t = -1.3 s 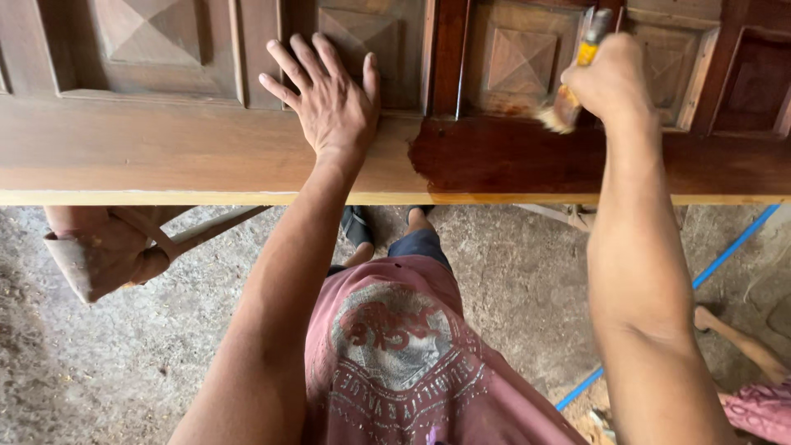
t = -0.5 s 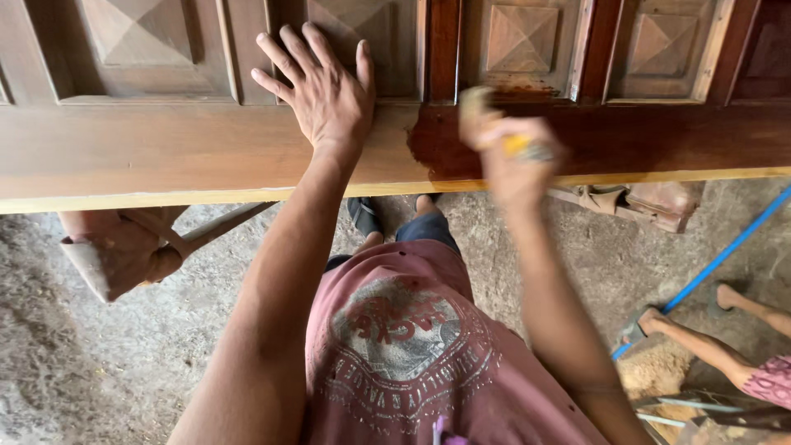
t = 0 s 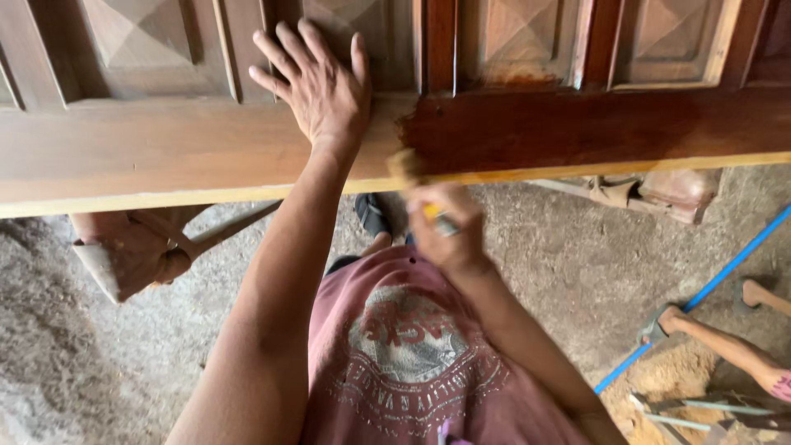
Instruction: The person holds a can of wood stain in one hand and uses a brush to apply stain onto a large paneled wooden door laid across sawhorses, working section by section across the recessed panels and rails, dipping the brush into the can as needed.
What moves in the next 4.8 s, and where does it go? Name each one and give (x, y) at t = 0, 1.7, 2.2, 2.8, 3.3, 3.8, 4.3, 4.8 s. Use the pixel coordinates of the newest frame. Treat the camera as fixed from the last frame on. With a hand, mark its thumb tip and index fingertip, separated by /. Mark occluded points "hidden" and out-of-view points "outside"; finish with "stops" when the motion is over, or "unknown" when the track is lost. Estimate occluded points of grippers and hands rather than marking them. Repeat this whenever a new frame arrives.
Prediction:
yellow-handled paintbrush: (423, 198) hidden outside outside outside outside outside (474, 25)
left hand: (356, 40)/(298, 22) (363, 19)/(300, 8) (361, 25)/(300, 13) (354, 32)/(296, 20) stops

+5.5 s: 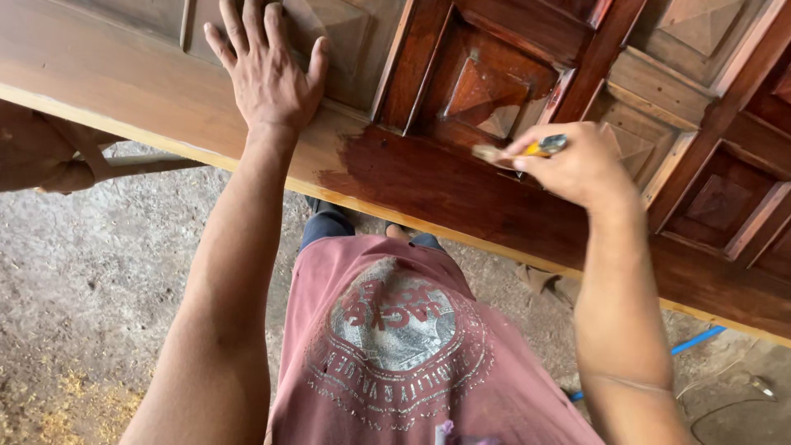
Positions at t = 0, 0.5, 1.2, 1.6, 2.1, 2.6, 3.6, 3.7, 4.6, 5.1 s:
yellow-handled paintbrush: (520, 151) (548, 122) (519, 153) (499, 136) (548, 45) (523, 98) (687, 48) (658, 57) (601, 148) (570, 196)
right hand: (502, 159)/(496, 145) (536, 136)/(541, 125) (518, 142)/(519, 145) (507, 140)/(515, 140) (532, 66)/(535, 63) (529, 92)/(524, 93) (659, 48)/(653, 50) (657, 69)/(656, 65) outside (563, 188)/(566, 186)

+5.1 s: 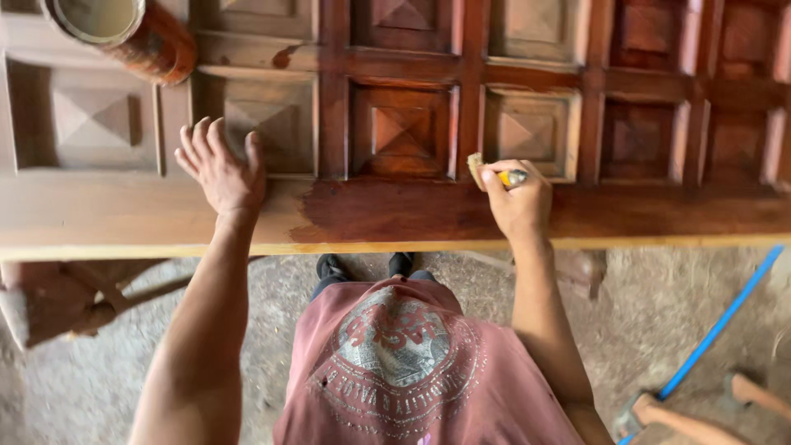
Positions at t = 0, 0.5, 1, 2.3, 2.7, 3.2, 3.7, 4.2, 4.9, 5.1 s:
yellow-handled paintbrush: (497, 176) (464, 194) (515, 41) hidden (504, 143) (507, 180) (569, 159) (510, 158) (506, 175) (545, 143)
left hand: (259, 134)/(223, 115) (459, 280)/(458, 256) (323, 193)/(288, 185) (375, 196)/(317, 168) (384, 205)/(327, 171) stops
right hand: (488, 172)/(490, 169) (460, 187)/(462, 190) (504, 42)/(507, 39) unknown

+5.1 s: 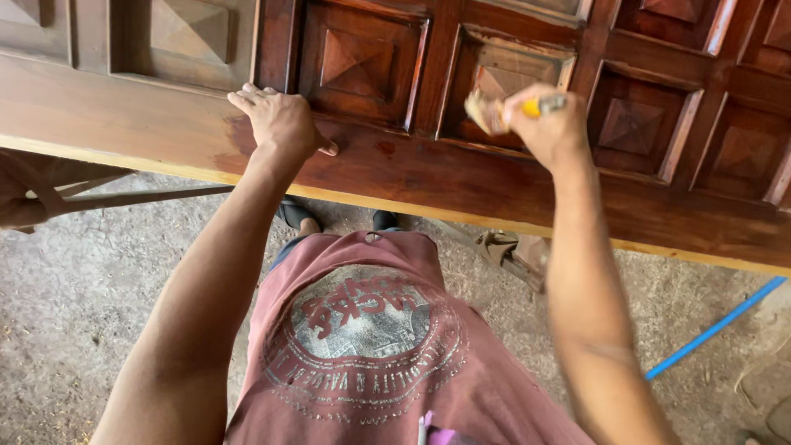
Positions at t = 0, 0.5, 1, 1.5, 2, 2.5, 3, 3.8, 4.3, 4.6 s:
yellow-handled paintbrush: (514, 110) (512, 127) (494, 58) (466, 106) (553, 40) (486, 57) (455, 38) (363, 187) (352, 225) (347, 211)
left hand: (332, 153)/(280, 104) (332, 155)/(279, 105) (336, 154)/(280, 99) (331, 152)/(277, 101) (333, 151)/(279, 96) (335, 153)/(281, 99) (333, 151)/(282, 103) outside outside outside
right hand: (511, 114)/(514, 107) (496, 127)/(498, 125) (493, 43)/(499, 44) (470, 104)/(473, 103) (529, 46)/(535, 53) (495, 47)/(500, 50) (448, 43)/(453, 44) (355, 187)/(367, 177) (343, 223)/(358, 213) (333, 208)/(348, 198)

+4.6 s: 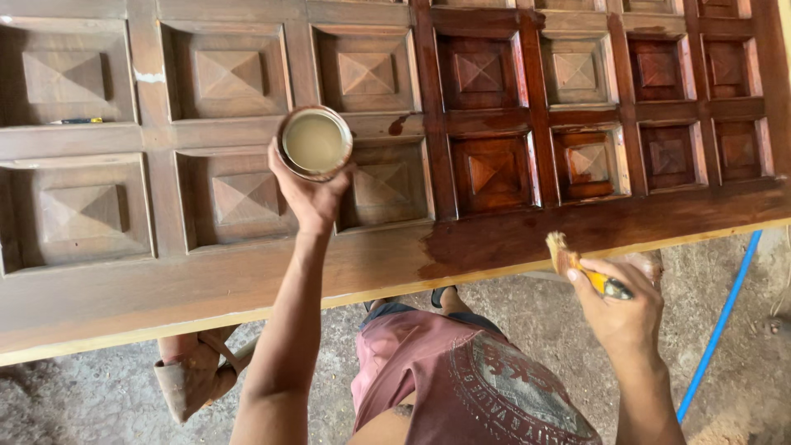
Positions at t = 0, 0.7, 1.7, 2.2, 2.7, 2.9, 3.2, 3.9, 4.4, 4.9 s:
yellow-handled paintbrush: (587, 272) (502, 256) (499, 234) (525, 216) (619, 182) (635, 175) (646, 158) (648, 120) (576, 108) (583, 117)
open orange can of wood stain: (314, 146) (399, 250) (387, 261) (410, 261) (586, 264) (652, 257) (662, 251) (646, 225) (647, 219) (653, 226)
left hand: (350, 164)/(273, 133) (422, 265)/(385, 215) (427, 263)/(382, 216) (431, 258)/(377, 207) (476, 243)/(415, 216) (495, 239)/(439, 215) (497, 241)/(441, 220) (485, 253)/(434, 234) stops
right hand: (571, 274)/(584, 263) (489, 254)/(496, 242) (495, 232)/(500, 224) (526, 213)/(526, 205) (629, 177)/(626, 174) (645, 170)/(643, 169) (654, 154)/(655, 152) (649, 117)/(650, 114) (580, 112)/(581, 112) (582, 122)/(582, 118)

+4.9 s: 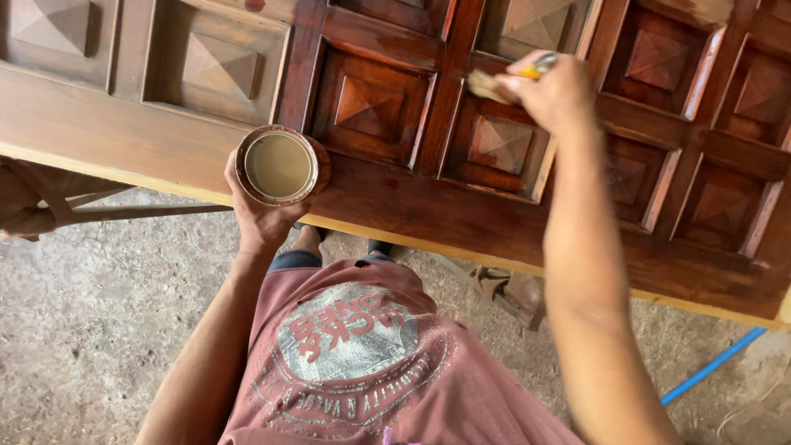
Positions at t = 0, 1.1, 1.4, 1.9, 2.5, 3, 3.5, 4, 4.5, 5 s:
yellow-handled paintbrush: (513, 78) (462, 78) (502, 72) (575, 111) (491, 118) (443, 146) (545, 148) (514, 180) (524, 125) (504, 105)
open orange can of wood stain: (282, 166) (281, 164) (285, 165) (281, 166) (333, 183) stops
left hand: (310, 195)/(246, 147) (315, 193)/(247, 144) (320, 194)/(249, 145) (308, 197)/(246, 149) (357, 209)/(306, 155) stops
right hand: (507, 83)/(512, 80) (460, 75)/(460, 73) (506, 68)/(505, 78) (559, 101)/(560, 108) (504, 115)/(506, 121) (460, 135)/(462, 136) (519, 146)/(522, 149) (518, 170)/(521, 171) (511, 132)/(513, 127) (519, 113)/(519, 111)

